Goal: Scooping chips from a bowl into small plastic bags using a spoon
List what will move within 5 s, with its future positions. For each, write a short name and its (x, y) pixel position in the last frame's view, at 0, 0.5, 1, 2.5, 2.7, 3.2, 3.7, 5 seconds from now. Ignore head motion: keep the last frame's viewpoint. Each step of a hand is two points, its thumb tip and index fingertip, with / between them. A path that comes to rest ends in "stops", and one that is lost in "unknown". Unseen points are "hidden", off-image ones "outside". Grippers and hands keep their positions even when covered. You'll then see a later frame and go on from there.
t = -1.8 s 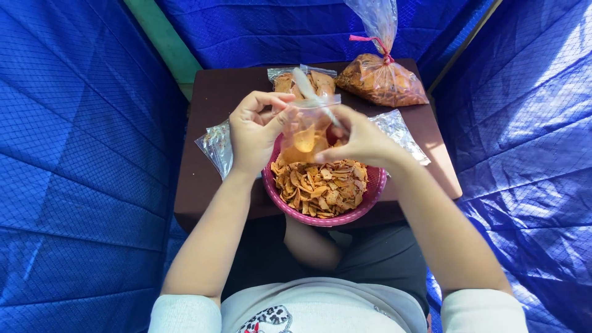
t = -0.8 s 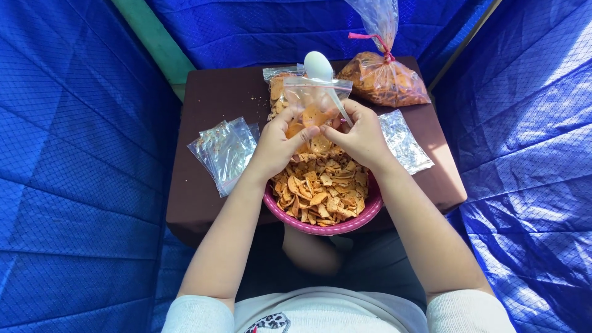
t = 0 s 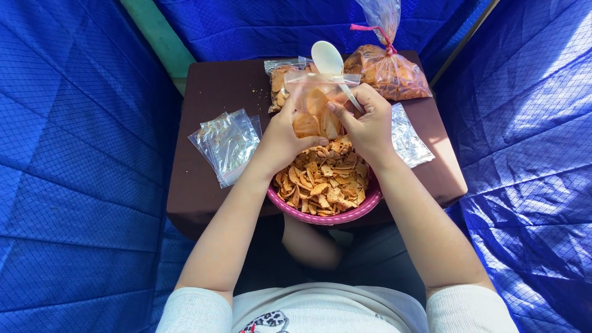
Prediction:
small clear zip bag with chips: (317, 109) (319, 111) (318, 121) (316, 124) (314, 121) (323, 118) (316, 98) (296, 103)
white plastic spoon: (339, 80) (344, 85) (327, 94) (345, 91) (335, 97) (353, 89) (336, 89) (344, 170)
left hand: (335, 142)/(307, 82) (333, 136)/(326, 121) (312, 110)/(309, 130) (314, 112)/(319, 113) (318, 115)/(308, 119) (306, 102)/(306, 97) (316, 118)/(312, 109) (310, 144)/(295, 112)
right hand: (328, 100)/(338, 103) (329, 99)/(344, 102) (324, 107)/(330, 106) (338, 100)/(338, 105) (331, 107)/(328, 102) (338, 101)/(334, 109) (326, 103)/(333, 94) (352, 176)/(357, 176)

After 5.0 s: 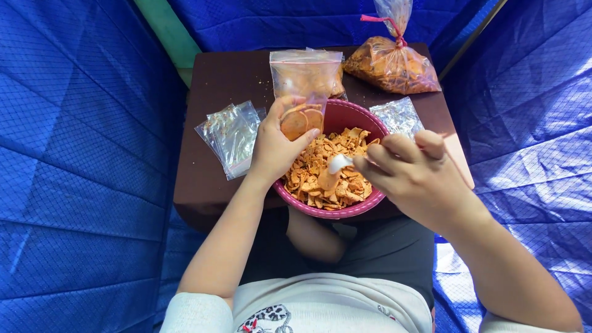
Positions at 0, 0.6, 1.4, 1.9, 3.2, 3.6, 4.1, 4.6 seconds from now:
small clear zip bag with chips: (304, 93) (315, 100) (315, 98) (316, 98) (318, 101) stops
white plastic spoon: (352, 161) (396, 169) (391, 170) (379, 188) (381, 183) (363, 203) (396, 163) (403, 176)
large round orange chip: (328, 179) (345, 184) (345, 184) (345, 197) (344, 190) (345, 188) (366, 173) (360, 182)
left hand: (318, 135)/(303, 102) (325, 139)/(315, 112) (325, 138)/(315, 112) (325, 139)/(315, 113) (326, 140)/(316, 114) stops
right hand: (360, 167)/(365, 167) (413, 163)/(414, 165) (408, 170)/(411, 167) (393, 185)/(397, 187) (394, 186)/(397, 189) (387, 206)/(370, 209) (420, 167)/(419, 167) (412, 167)/(424, 179)

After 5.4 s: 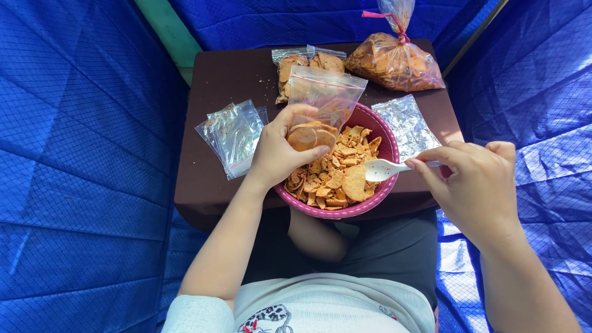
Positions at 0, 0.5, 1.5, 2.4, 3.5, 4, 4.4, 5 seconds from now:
small clear zip bag with chips: (321, 108) (318, 107) (315, 130) (315, 131) (318, 133) (317, 135) (318, 134) (310, 139)
white plastic spoon: (400, 167) (383, 182) (411, 127) (361, 93) (354, 113) (346, 123) (349, 117) (325, 139)
large round orange chip: (356, 183) (350, 190) (376, 123) (322, 87) (314, 130) hidden hidden hidden
left hand: (328, 150)/(316, 116) (328, 150)/(311, 104) (315, 118)/(304, 87) (316, 117)/(301, 87) (306, 111)/(310, 104) (302, 109)/(308, 101) (301, 111)/(307, 105) (295, 109)/(305, 102)
right hand: (411, 161)/(419, 163) (388, 175)/(390, 176) (434, 120)/(434, 121) (371, 84)/(372, 85) (360, 106)/(361, 107) (352, 117)/(348, 118) (354, 106)/(356, 113) (328, 133)/(329, 129)

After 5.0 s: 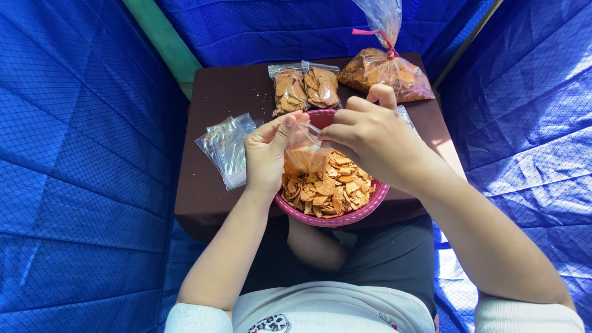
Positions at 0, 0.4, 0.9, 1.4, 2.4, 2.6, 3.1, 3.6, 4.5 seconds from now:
small clear zip bag with chips: (306, 148) (307, 149) (308, 137) (272, 99) (290, 105) (288, 102) (284, 102) (286, 101) (290, 102)
white plastic spoon: (320, 148) (324, 142) (335, 119) (377, 97) (338, 133) (338, 133) (343, 134) (339, 137) (344, 129)
left hand: (292, 120)/(301, 114) (285, 117)/(301, 115) (331, 170)/(321, 123) (299, 131)/(280, 101) (306, 135)/(280, 93) (304, 136)/(278, 93) (304, 132)/(276, 91) (303, 133)/(276, 91) (303, 131)/(281, 91)
right hand: (323, 143)/(324, 139) (335, 137)/(331, 134) (329, 118)/(342, 120) (389, 98)/(396, 93) (347, 132)/(350, 132) (347, 132)/(350, 131) (352, 133)/(353, 132) (347, 135)/(348, 136) (368, 134)/(358, 133)

